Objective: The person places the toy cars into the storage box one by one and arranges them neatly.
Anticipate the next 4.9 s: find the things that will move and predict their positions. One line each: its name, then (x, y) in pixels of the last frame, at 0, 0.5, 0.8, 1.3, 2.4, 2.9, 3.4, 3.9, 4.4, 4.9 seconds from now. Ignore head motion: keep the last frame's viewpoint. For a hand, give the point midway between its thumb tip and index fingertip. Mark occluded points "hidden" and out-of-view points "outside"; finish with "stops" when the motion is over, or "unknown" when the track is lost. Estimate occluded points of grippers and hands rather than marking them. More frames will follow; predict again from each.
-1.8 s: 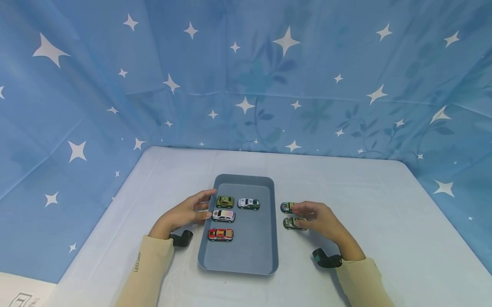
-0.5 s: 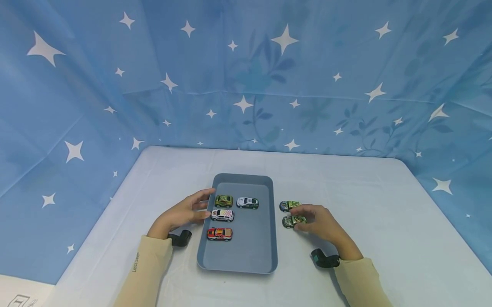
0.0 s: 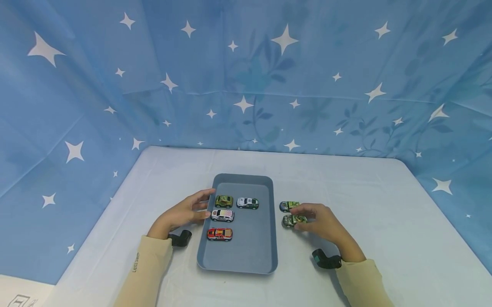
dark green camouflage toy car: (294, 221) (293, 218) (292, 217) (288, 217) (274, 214) (268, 214) (264, 214) (259, 214) (255, 213) (251, 214)
right hand: (296, 222) (295, 219) (294, 219) (288, 217) (275, 214) (269, 215) (265, 215) (260, 215) (255, 214) (252, 215)

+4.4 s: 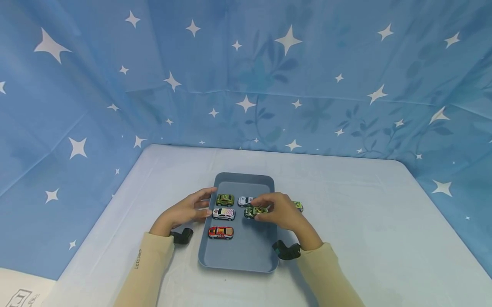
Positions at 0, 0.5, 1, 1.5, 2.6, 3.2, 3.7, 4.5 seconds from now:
right hand: (257, 213) (253, 213) (252, 214) (251, 215) (249, 216) (250, 212) (252, 207) (261, 201)

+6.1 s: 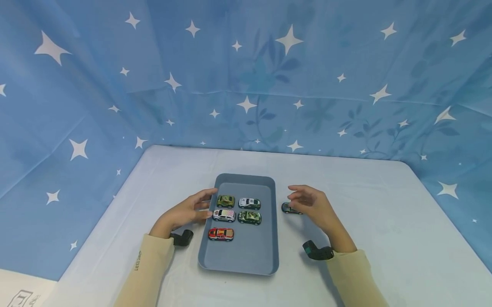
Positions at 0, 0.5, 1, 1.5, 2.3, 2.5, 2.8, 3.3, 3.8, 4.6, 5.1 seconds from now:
right hand: (293, 196) (297, 196) (297, 199) (295, 202) (296, 206) (297, 206) (297, 207) (296, 207) (297, 207) (295, 207) (293, 207)

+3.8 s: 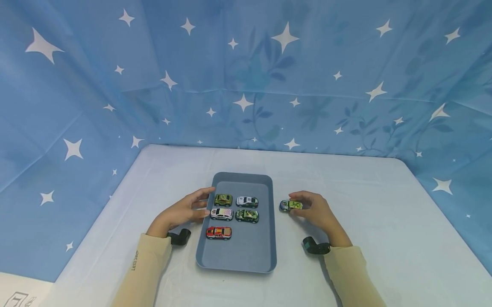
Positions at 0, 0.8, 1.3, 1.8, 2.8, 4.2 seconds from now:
lime green and gray toy car: (291, 206) (289, 204) (287, 205) (286, 207) (275, 213) (256, 223)
right hand: (294, 205) (292, 205) (290, 205) (288, 208) (276, 213) (257, 223)

